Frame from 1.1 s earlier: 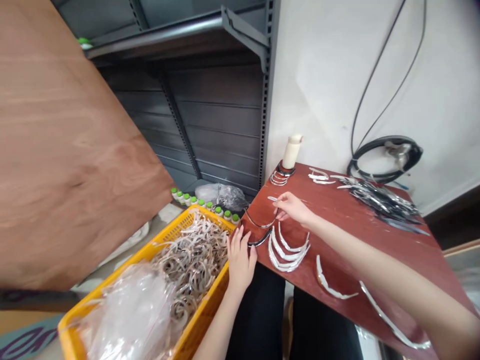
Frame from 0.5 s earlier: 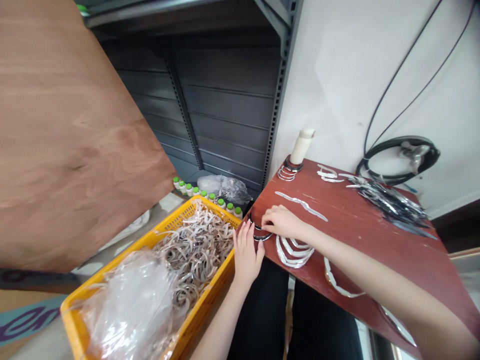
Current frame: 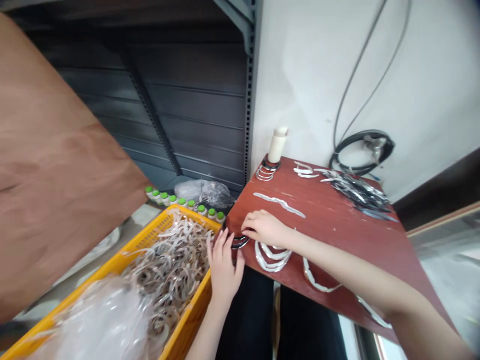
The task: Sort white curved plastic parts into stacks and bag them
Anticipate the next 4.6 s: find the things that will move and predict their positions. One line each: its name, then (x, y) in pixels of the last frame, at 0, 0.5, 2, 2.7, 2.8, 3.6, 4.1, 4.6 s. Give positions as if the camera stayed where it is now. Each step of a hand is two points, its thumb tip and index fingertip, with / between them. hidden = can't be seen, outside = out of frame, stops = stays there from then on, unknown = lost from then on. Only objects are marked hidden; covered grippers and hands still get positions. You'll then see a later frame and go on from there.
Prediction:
white curved plastic part: hidden (322, 170) (305, 239) (274, 243) (273, 243) hidden hidden hidden
left hand: (237, 251)/(233, 234) (255, 276)/(260, 263) (269, 281)/(272, 263) (267, 282)/(270, 264) (264, 280)/(268, 265) (266, 285)/(268, 268) (153, 330)/(137, 323) (148, 322)/(126, 319)
right hand: (243, 232)/(243, 232) (329, 176)/(326, 175) (318, 243)/(315, 244) (282, 240)/(281, 244) (280, 240)/(280, 242) (273, 262)/(275, 262) (278, 284)/(273, 261) (256, 332)/(249, 317)

